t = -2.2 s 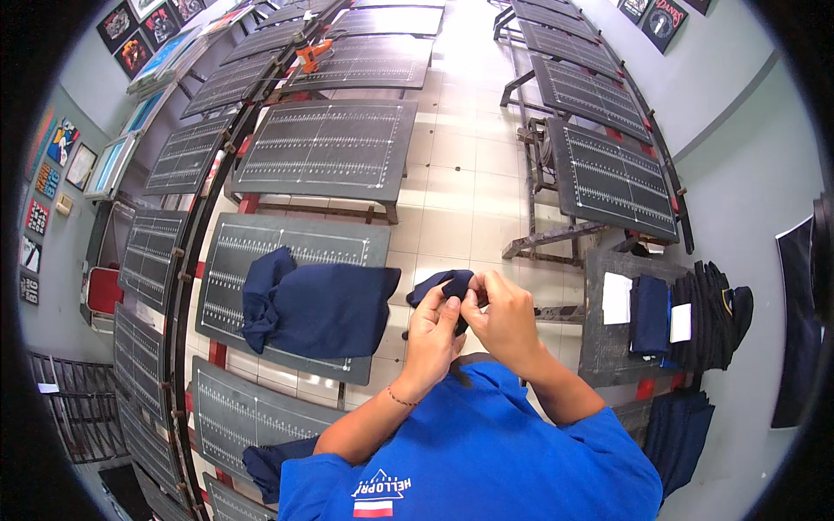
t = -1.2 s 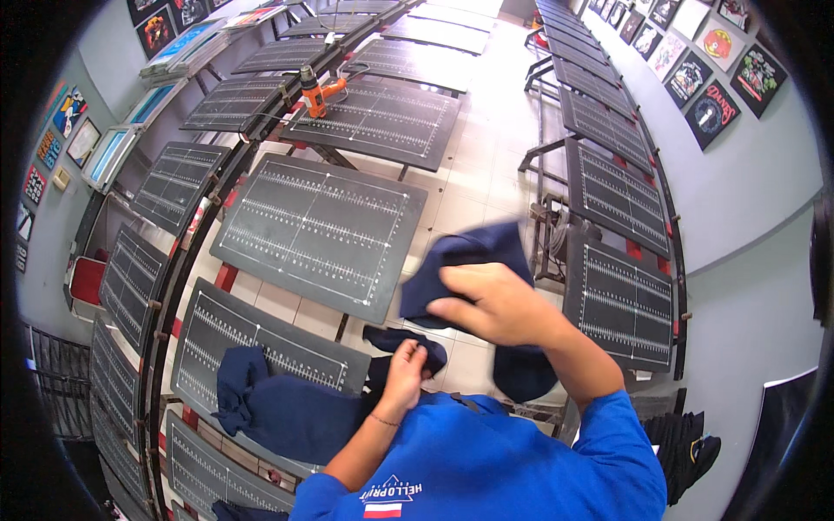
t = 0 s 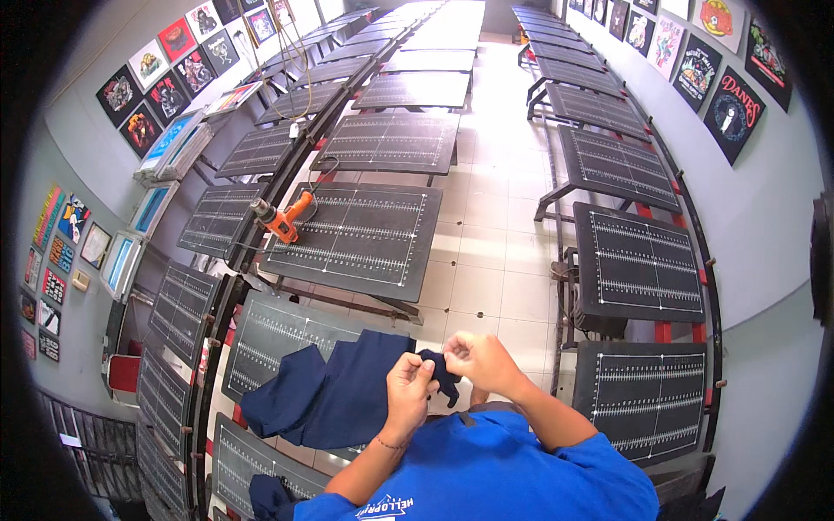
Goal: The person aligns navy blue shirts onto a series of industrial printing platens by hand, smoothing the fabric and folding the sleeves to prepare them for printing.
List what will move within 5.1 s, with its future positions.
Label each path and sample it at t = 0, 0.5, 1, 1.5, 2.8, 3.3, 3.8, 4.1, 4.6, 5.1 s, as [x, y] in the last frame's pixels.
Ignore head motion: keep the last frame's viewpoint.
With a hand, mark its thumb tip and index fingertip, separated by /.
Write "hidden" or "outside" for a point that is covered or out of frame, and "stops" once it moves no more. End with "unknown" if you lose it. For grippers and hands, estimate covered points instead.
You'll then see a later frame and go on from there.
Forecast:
navy blue shirt: [440, 371] [394, 309] [452, 293] [446, 187] [450, 144] [480, 173] [484, 106] [477, 88] [450, 67] hidden
navy blue shirt: hidden hidden hidden hidden hidden hidden hidden hidden [512, 150] [422, 74]
navy blue shirt: hidden hidden hidden hidden [508, 231] [354, 199] [400, 214] stops
navy blue shirt: hidden [491, 339] [323, 303] [346, 284] stops
left hand: [428, 361]/[424, 364] [355, 305]/[354, 308] [477, 257]/[480, 258] [444, 165]/[447, 166] [426, 133]/[429, 133] [493, 144]/[496, 147] [482, 84]/[486, 86] [477, 68]/[480, 70] [423, 58]/[427, 59] [501, 81]/[497, 78]
right hand: [449, 354]/[450, 351] [540, 311]/[545, 307] [372, 213]/[351, 194] [452, 161]/[452, 160] [537, 164]/[541, 166] [445, 80]/[427, 69] [489, 84]/[491, 84] [489, 70]/[489, 71] [536, 115]/[538, 118] [461, 32]/[452, 30]

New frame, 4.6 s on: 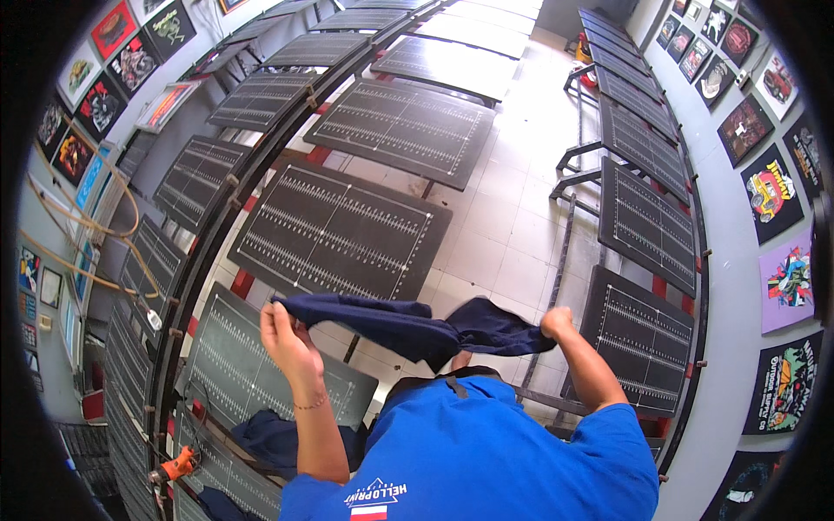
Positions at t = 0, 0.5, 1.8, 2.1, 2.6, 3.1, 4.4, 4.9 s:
navy blue shirt: hidden hidden [557, 113] [595, 56] [493, 41] [455, 66] outside [469, 65]
navy blue shirt: [358, 319] hidden [400, 172] [421, 182] [426, 148] stops
navy blue shirt: [489, 328] [302, 296] hidden [367, 288] stops
left hand: [284, 303]/[292, 307] [495, 317]/[490, 299] [269, 161]/[269, 163] [288, 163]/[284, 175] [429, 88]/[427, 90] [484, 68]/[478, 62] outside [489, 97]/[488, 108]
right hand: [543, 330]/[546, 330] [365, 331]/[338, 291] [603, 90]/[603, 96] [630, 33]/[623, 29] [465, 7]/[461, 11] [489, 71]/[486, 69] outside [508, 56]/[500, 56]

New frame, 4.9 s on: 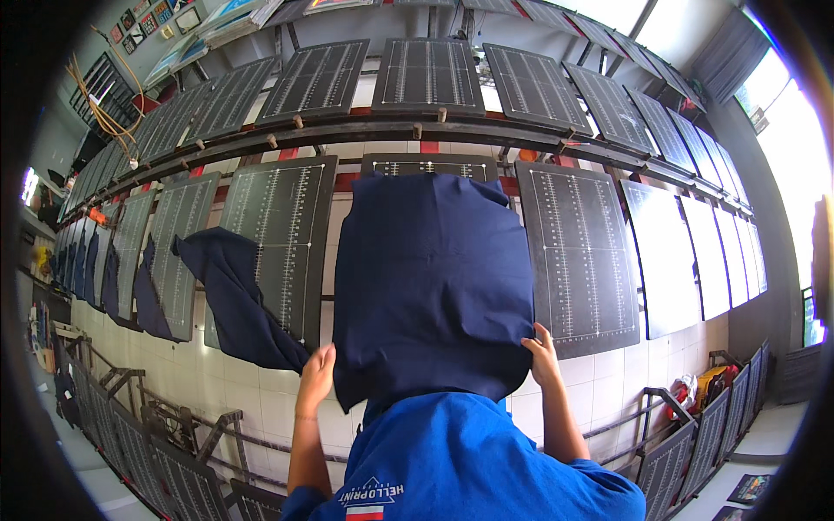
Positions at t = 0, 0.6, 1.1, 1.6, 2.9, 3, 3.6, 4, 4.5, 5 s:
navy blue shirt: [434, 287] [429, 295] [433, 310] [428, 311] [429, 294] [429, 291] [429, 287] [429, 270] [428, 286] [427, 286]
left hand: [328, 349]/[330, 350] [335, 373]/[336, 375] [344, 390]/[350, 388] [345, 277]/[360, 284] [391, 230]/[384, 232] [391, 226]/[383, 228] [392, 221]/[383, 223] [383, 222]/[377, 221] [390, 226]/[382, 226] [391, 224]/[381, 224]
right hand: [524, 338]/[532, 321] [517, 371]/[513, 368] [526, 380]/[524, 379] [515, 280]/[504, 284] [476, 239]/[480, 237] [475, 234]/[480, 232] [474, 225]/[479, 225] [486, 224]/[491, 222] [473, 225]/[479, 227] [471, 225]/[479, 225]

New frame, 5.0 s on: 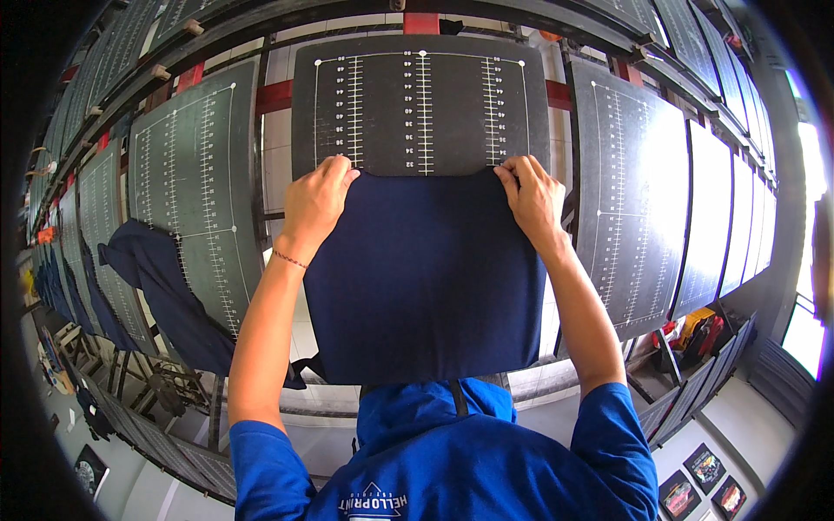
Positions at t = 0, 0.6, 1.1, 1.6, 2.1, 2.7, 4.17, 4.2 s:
left hand: [359, 171]/[342, 173] [291, 246]/[300, 236] [293, 238]/[325, 248] [263, 232]/[294, 225] [220, 241]/[265, 220] [237, 263]/[266, 235] [358, 162]/[352, 165] [358, 162]/[351, 165]
right hand: [499, 170]/[511, 168] [559, 244]/[551, 232] [555, 244]/[544, 246] [603, 235]/[567, 220] [610, 233]/[572, 216] [590, 241]/[562, 228] [501, 164]/[507, 164] [501, 164]/[507, 163]

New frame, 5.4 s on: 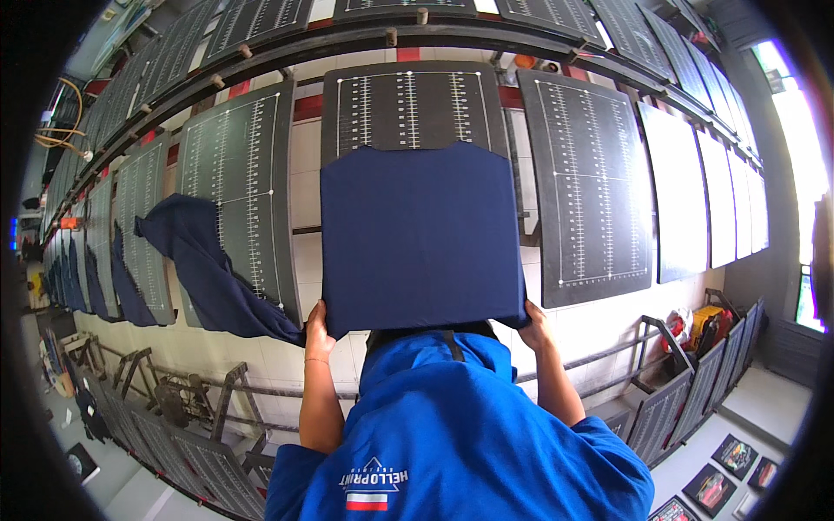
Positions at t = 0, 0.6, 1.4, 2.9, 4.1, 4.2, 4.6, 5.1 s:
navy blue shirt: [420, 238] [420, 236] [416, 237] [431, 223] [372, 254] stops
navy blue shirt: [205, 267] [205, 267] [205, 267] [205, 267] [205, 267] [205, 267] [175, 266] [140, 300]
left hand: [318, 299]/[333, 295] [323, 302]/[337, 300] [324, 310]/[333, 307] [466, 237]/[448, 203] [201, 307]/[200, 307] [198, 290]/[197, 290] [220, 320]/[207, 291] [169, 327]/[162, 310]
right hand: [528, 301]/[513, 297] [528, 311]/[526, 313] [400, 251]/[389, 211] [461, 176]/[464, 139] [322, 310]/[320, 271] [313, 309]/[312, 279] [251, 311]/[258, 308] [113, 302]/[113, 283]

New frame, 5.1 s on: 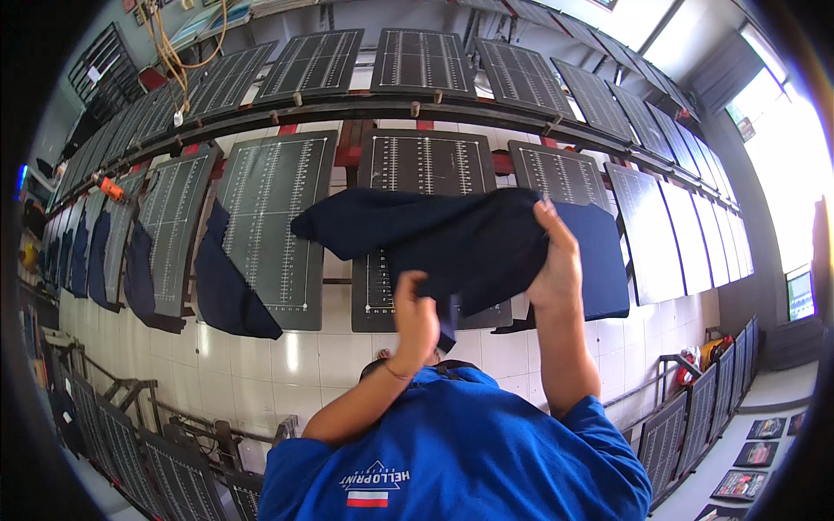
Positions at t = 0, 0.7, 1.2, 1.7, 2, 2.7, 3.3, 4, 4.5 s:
navy blue shirt: [450, 245] [462, 181] [464, 156] [449, 178] [456, 66] [432, 248] [427, 258] [427, 271] [428, 264]
left hand: [429, 298]/[430, 276] [299, 51]/[303, 39] [479, 13]/[528, 26] [320, 105]/[318, 93] [289, 20]/[275, 4] [343, 349]/[344, 325] [335, 325]/[347, 326] [331, 347]/[338, 346] [373, 272]/[370, 269]
right hand: [540, 205]/[532, 193] [592, 101]/[588, 97] [521, 106]/[517, 66] [600, 73]/[592, 68] [680, 87]/[673, 72] [523, 344]/[517, 332] [509, 327]/[498, 327] [518, 340]/[512, 340] [496, 276]/[500, 277]

